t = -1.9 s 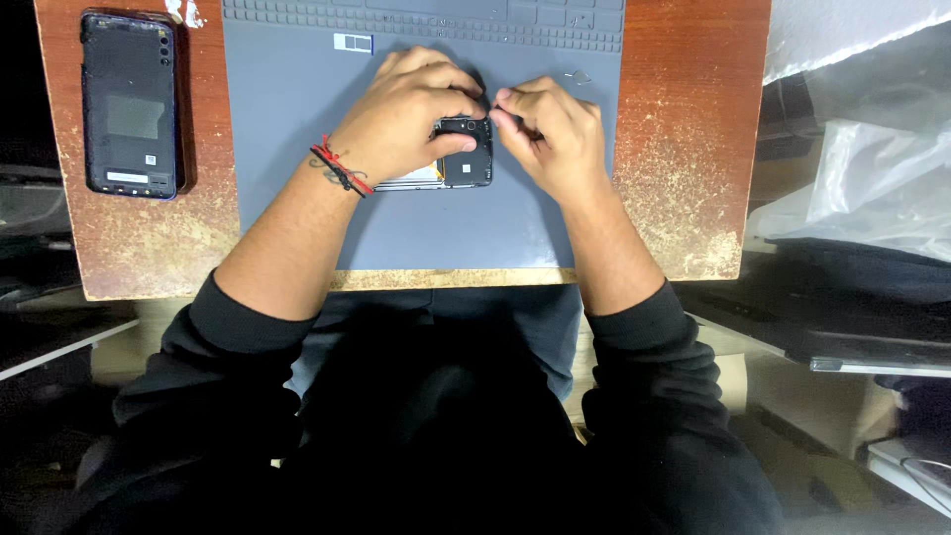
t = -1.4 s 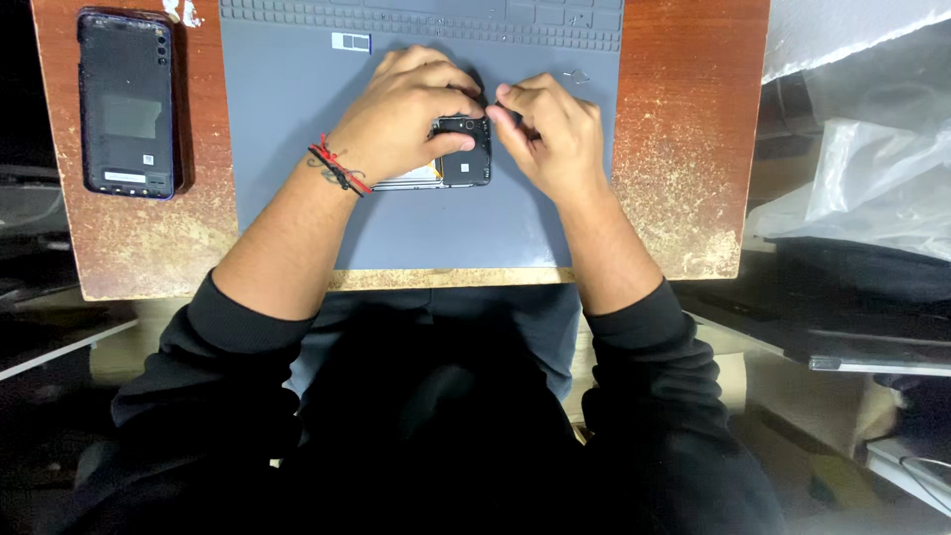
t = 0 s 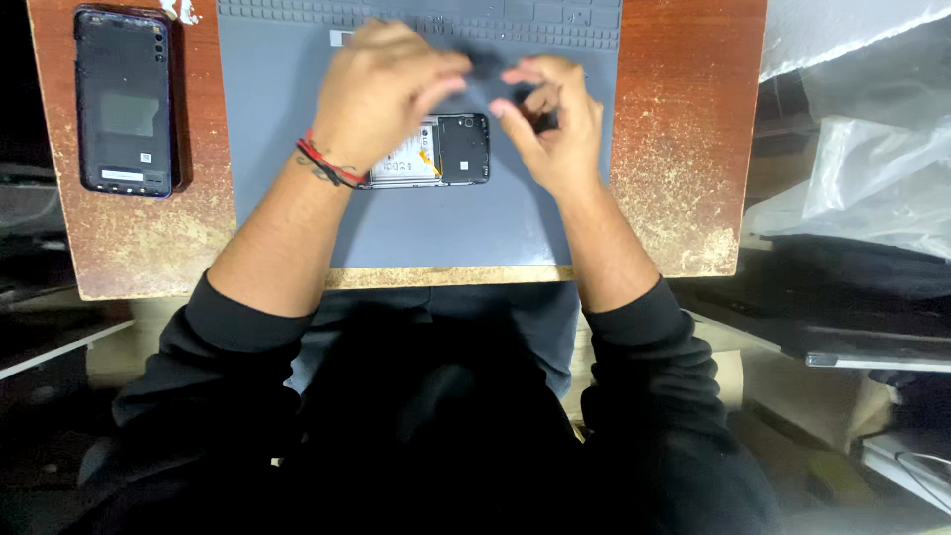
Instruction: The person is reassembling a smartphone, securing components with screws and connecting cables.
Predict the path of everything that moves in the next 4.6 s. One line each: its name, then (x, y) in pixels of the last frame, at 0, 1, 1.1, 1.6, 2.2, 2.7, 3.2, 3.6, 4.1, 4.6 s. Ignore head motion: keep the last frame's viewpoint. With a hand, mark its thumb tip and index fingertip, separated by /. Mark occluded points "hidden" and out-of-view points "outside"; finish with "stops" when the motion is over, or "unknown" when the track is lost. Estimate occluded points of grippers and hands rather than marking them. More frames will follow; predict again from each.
small black precision screwdriver: (473, 68) outside outside (379, 2) (448, 91) (444, 82) (442, 86) (440, 88) (440, 88) (447, 99)
left hand: (469, 85)/(462, 70) outside/(375, 2) outside (381, 9)/(380, 6) (445, 160)/(427, 109) (453, 158)/(423, 105) (456, 165)/(423, 110) (456, 166)/(419, 113) (453, 165)/(418, 113) (438, 109)/(425, 113)
right hand: (492, 106)/(521, 79) (473, 22)/(476, 30) (478, 19)/(479, 29) (473, 30)/(469, 23) (460, 171)/(469, 183) (463, 172)/(456, 173) (467, 178)/(456, 168) (458, 179)/(457, 183) (456, 179)/(449, 184) (475, 133)/(484, 100)

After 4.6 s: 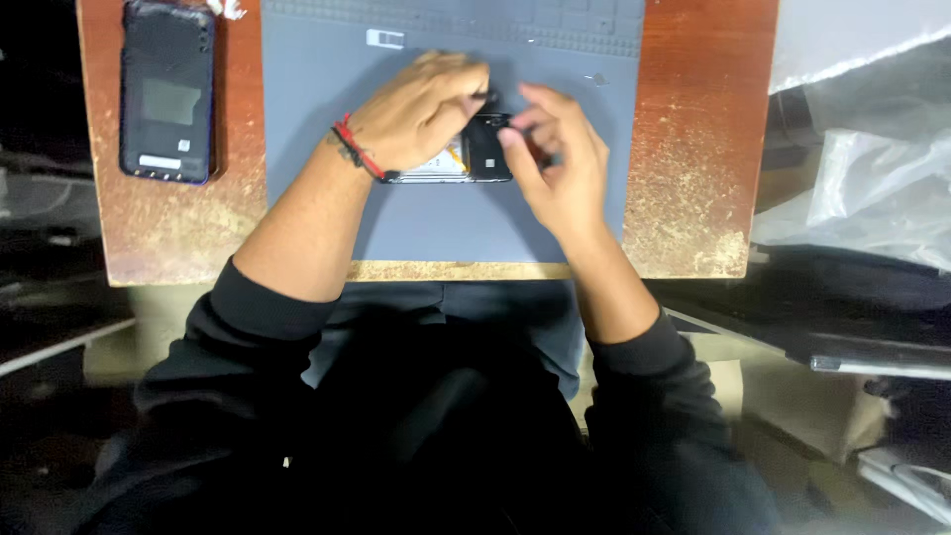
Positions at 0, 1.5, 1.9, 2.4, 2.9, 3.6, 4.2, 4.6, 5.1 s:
small black precision screwdriver: (483, 97) (477, 161) stops
left hand: (474, 106)/(460, 109) (483, 169)/(469, 168) (482, 169)/(469, 167) (482, 170)/(468, 171) (480, 176)/(474, 165) (481, 175)/(475, 165) (479, 174)/(475, 167) (482, 169)/(472, 165) (486, 170)/(476, 162)
right hand: (509, 129)/(520, 98) (481, 155)/(479, 145) (480, 157)/(480, 147) (481, 159)/(481, 152) (479, 167)/(481, 164) (474, 171)/(483, 170) (472, 171)/(476, 163) (473, 169)/(480, 166) (470, 172)/(483, 166)

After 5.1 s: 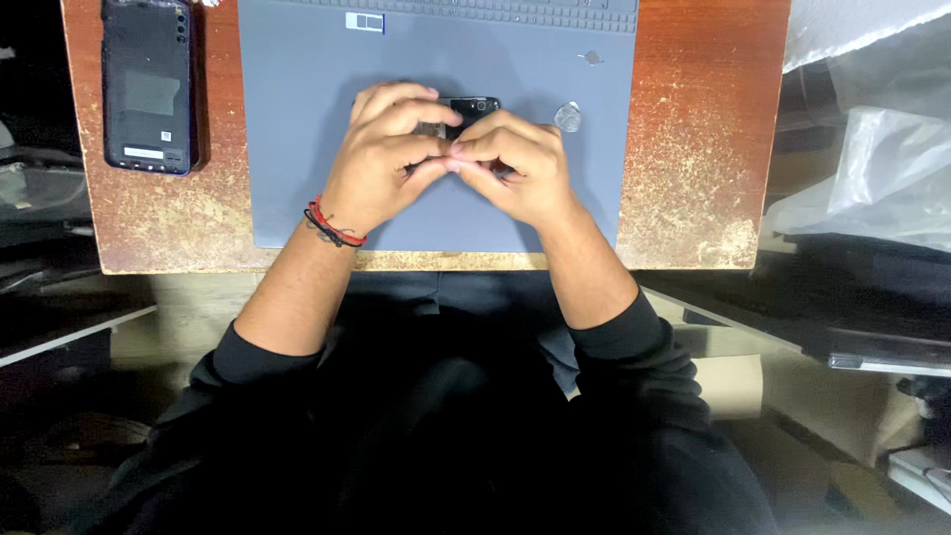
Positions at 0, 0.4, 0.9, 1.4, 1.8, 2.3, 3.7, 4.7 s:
small black precision screwdriver: (450, 153) (452, 153) (454, 155) (453, 154) (453, 155) (449, 159) (359, 125) (374, 117)
left hand: (464, 159)/(454, 151) (465, 159)/(453, 152) (461, 158)/(464, 154) (461, 157)/(461, 149) (465, 159)/(450, 152) (466, 161)/(451, 155) (357, 131)/(362, 143) (391, 109)/(360, 140)
right hand: (444, 161)/(458, 155) (448, 157)/(462, 152) (451, 154)/(464, 156) (455, 152)/(453, 150) (448, 160)/(457, 156) (452, 158)/(459, 159) (494, 38)/(490, 31) (497, 8)/(479, 5)

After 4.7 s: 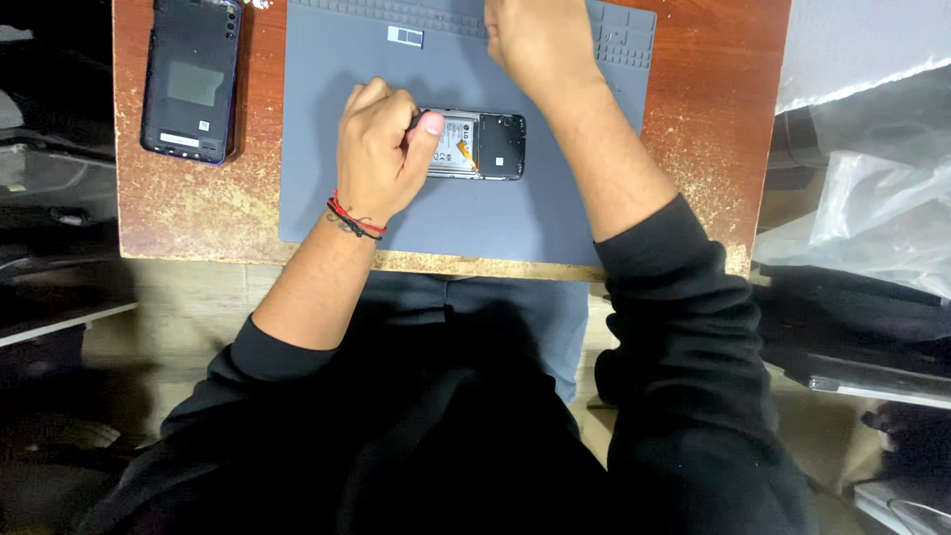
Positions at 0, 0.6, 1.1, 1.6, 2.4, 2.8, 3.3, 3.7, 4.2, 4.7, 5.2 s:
small black precision screwdriver: (415, 122) (420, 122) (420, 122) (448, 131) (463, 135) (471, 169) (482, 211) stops
left hand: (434, 115)/(397, 142) (439, 114)/(402, 142) (442, 118)/(405, 144) (470, 164)/(445, 142) (482, 192)/(461, 132) (490, 175)/(478, 154) (510, 189)/(482, 194) (503, 181)/(479, 194) stops
right hand: (523, 35)/(508, 31) (512, 33)/(509, 39) (513, 30)/(517, 31) (502, 15)/(507, 20) (525, 78)/(527, 80) (524, 160)/(532, 160) (524, 155)/(530, 157) (527, 152)/(531, 156) (529, 154)/(533, 158) (525, 161)/(531, 168) (522, 162)/(523, 165)

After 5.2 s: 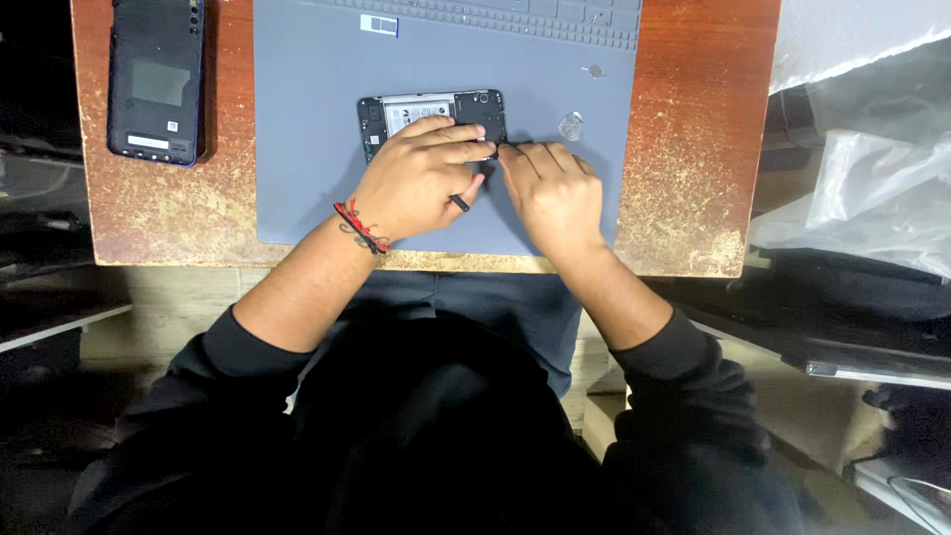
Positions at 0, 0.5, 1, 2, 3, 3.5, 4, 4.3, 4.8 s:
small black precision screwdriver: (459, 202) (461, 194) (510, 137) stops
left hand: (485, 174)/(458, 190) (484, 173)/(453, 191) (511, 148)/(492, 128) (513, 142)/(503, 135) (510, 144)/(501, 137) (510, 145)/(500, 136) (508, 147)/(494, 135) stops
right hand: (504, 153)/(506, 156) (517, 155)/(513, 134) (508, 141)/(513, 130) (517, 135)/(529, 129) (515, 137)/(524, 131) (515, 137)/(525, 131) (518, 137)/(523, 131) (518, 137)/(524, 128) (503, 142)/(523, 125)

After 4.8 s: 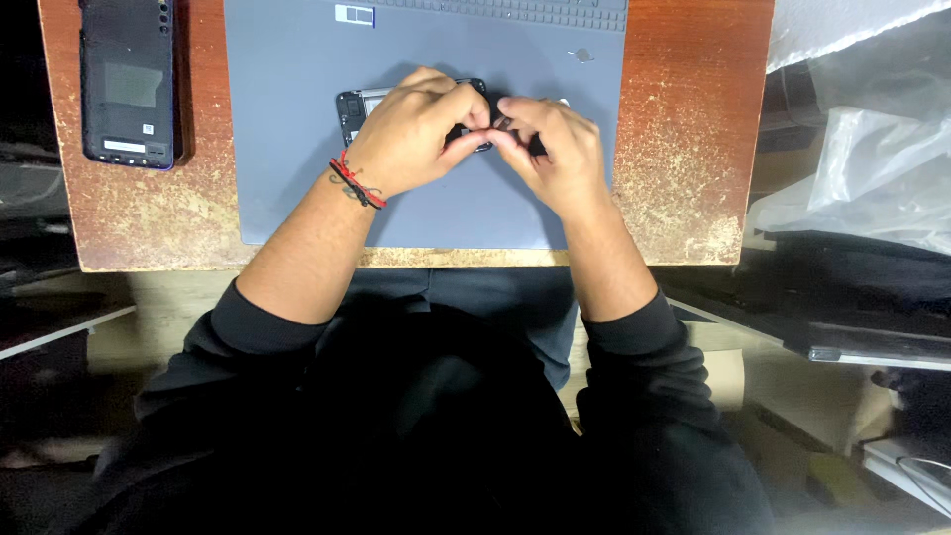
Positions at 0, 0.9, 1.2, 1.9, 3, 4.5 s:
left hand: (492, 135)/(475, 120) (506, 141)/(478, 124) (505, 136)/(471, 119) (482, 140)/(476, 145) (470, 172)/(477, 143) (486, 184)/(484, 143)
right hand: (488, 134)/(507, 116) (488, 135)/(505, 123) (495, 128)/(498, 115) (495, 132)/(502, 128) stops

